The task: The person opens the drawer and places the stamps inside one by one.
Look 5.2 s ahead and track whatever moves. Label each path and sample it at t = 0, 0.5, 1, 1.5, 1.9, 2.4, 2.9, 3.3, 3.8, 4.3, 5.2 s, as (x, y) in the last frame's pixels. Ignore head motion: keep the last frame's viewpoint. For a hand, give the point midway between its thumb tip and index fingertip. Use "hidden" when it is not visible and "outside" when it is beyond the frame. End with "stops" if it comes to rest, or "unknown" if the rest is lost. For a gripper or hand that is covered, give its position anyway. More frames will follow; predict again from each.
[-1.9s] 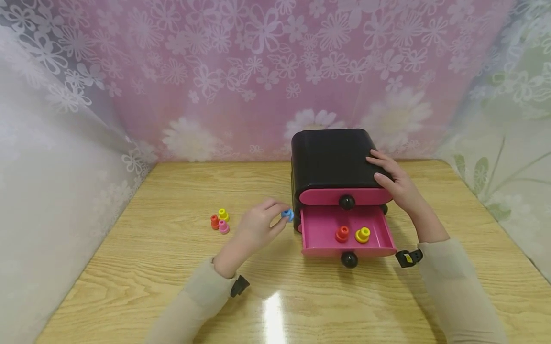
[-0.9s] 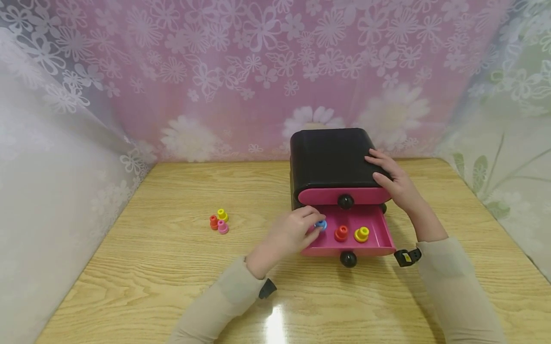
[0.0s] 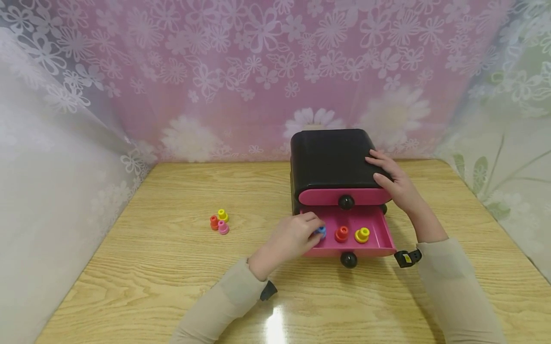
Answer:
pink middle drawer with black knob: (347, 236) (347, 236) (347, 236) (347, 236) (347, 236) (348, 233) (347, 234) (347, 233) (346, 229) (345, 221) (343, 213)
left hand: (329, 231) (329, 228) (331, 226) (353, 241) (366, 254) (359, 260) (357, 262) (359, 259) (357, 249) (353, 236) (350, 221)

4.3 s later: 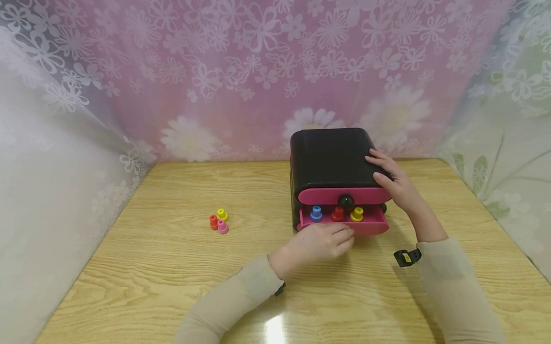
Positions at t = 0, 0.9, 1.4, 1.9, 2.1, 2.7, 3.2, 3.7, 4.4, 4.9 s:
pink bottom drawer with black knob: hidden (350, 227) (350, 227) (350, 227) (350, 227) (350, 227) (349, 227) (349, 228) (348, 233) (343, 242)
left hand: (353, 238) (349, 222) (348, 222) (347, 234) (347, 237) (345, 238) (343, 235) (343, 235) (342, 246) (347, 267)

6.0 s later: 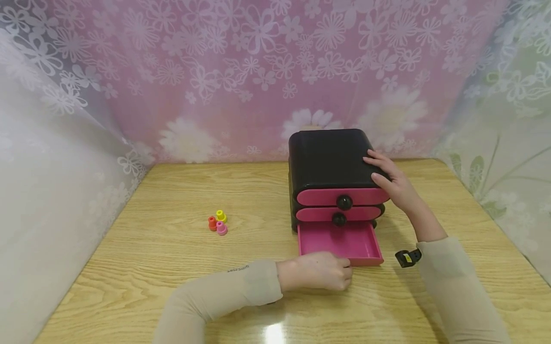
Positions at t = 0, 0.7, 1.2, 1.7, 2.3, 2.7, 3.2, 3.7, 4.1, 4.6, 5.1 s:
left hand: (346, 277) (346, 270) (341, 251) (319, 238) (280, 224) (247, 215) (231, 218) (231, 225) (228, 229) (229, 233) (237, 230)

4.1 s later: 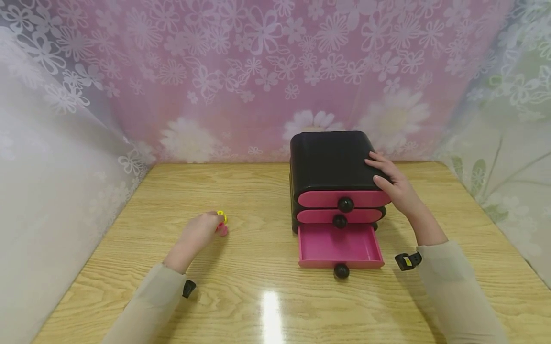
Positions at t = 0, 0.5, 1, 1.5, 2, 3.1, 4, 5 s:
pink stamp: (223, 230) (223, 232) (230, 229) (256, 226) (292, 233) (344, 238) (359, 244) (363, 249)
left hand: (229, 229) (230, 233) (238, 231) (264, 227) (299, 232) (351, 238) (365, 242) (368, 247)

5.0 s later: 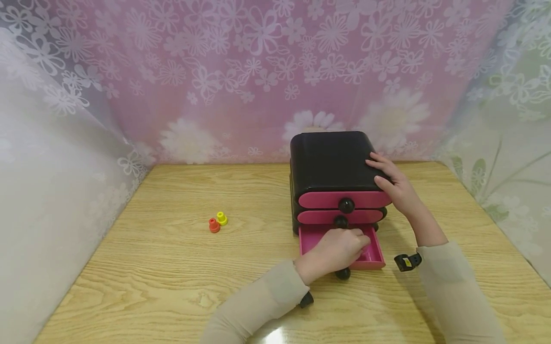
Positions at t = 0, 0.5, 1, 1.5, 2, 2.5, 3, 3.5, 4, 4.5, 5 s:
left hand: (369, 247) (368, 248) (367, 251) (367, 251) (367, 250) (367, 249) (360, 246) (332, 240) (299, 238) (275, 229) (249, 219)

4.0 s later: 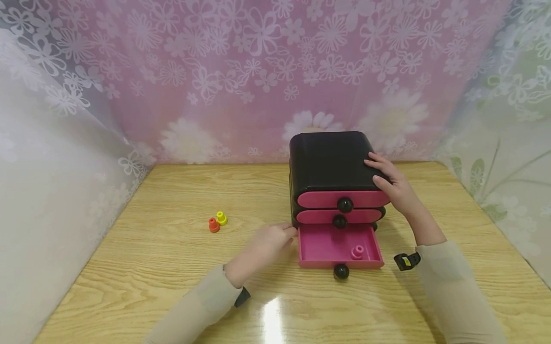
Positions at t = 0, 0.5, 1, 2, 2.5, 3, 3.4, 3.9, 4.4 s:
yellow stamp: (221, 218) (221, 218) (221, 218) (221, 218) (222, 217) (224, 219) (224, 218) (233, 215) (250, 216)
left hand: (299, 237) (274, 229) (248, 218) (232, 210) (230, 214) (229, 214) (231, 213) (239, 212) (257, 215)

